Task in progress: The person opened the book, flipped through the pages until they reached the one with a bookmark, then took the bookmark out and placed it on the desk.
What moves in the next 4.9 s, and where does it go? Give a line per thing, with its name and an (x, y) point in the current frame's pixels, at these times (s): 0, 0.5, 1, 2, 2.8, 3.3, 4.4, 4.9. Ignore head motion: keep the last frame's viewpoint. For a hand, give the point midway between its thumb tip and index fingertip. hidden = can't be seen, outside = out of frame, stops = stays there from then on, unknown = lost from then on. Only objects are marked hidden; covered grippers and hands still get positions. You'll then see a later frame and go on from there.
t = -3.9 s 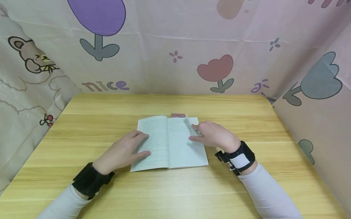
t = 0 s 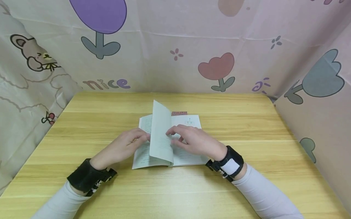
left hand: (144, 139) (143, 136) (142, 141) (133, 145) (134, 144) (142, 140) unknown
right hand: (166, 140) (163, 145) (163, 146) (163, 149) (162, 149) (162, 149) (184, 125) (194, 126)

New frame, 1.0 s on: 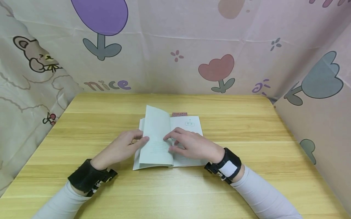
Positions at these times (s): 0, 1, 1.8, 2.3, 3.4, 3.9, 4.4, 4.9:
left hand: (143, 142) (134, 145) (134, 144) (142, 140) unknown
right hand: (163, 147) (164, 149) (163, 149) (163, 150) (185, 125) (194, 127) (195, 129) (194, 124)

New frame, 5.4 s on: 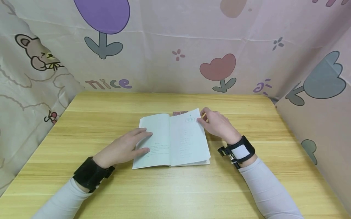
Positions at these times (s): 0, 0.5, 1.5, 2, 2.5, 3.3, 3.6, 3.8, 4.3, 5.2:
left hand: (146, 143) (146, 144) (143, 138) (141, 135) (141, 133) (139, 134) (138, 136) (137, 138) (136, 141) (135, 142)
right hand: (196, 119) (190, 120) (169, 137) (165, 144) (163, 147) (160, 152) (161, 153) (161, 153) (162, 149) (188, 130)

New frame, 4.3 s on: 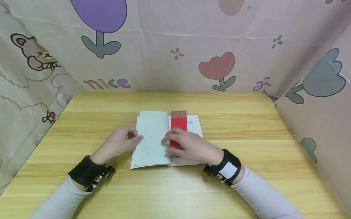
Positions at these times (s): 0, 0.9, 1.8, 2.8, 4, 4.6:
red bookmark with patterned ends: (179, 130) (179, 130) (179, 134) (179, 134) (178, 133) (187, 122)
right hand: (161, 149) (187, 129) (186, 134) (184, 135) (183, 134) (191, 123)

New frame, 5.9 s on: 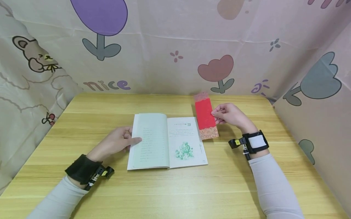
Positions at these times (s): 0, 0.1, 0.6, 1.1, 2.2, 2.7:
red bookmark with patterned ends: (206, 116) (207, 116) (214, 119) (219, 123) (219, 126) (219, 126)
left hand: (133, 140) (132, 140) (129, 139) (129, 138) (128, 137) (138, 128)
right hand: (210, 115) (211, 116) (219, 119) (224, 124) (226, 121) (226, 116)

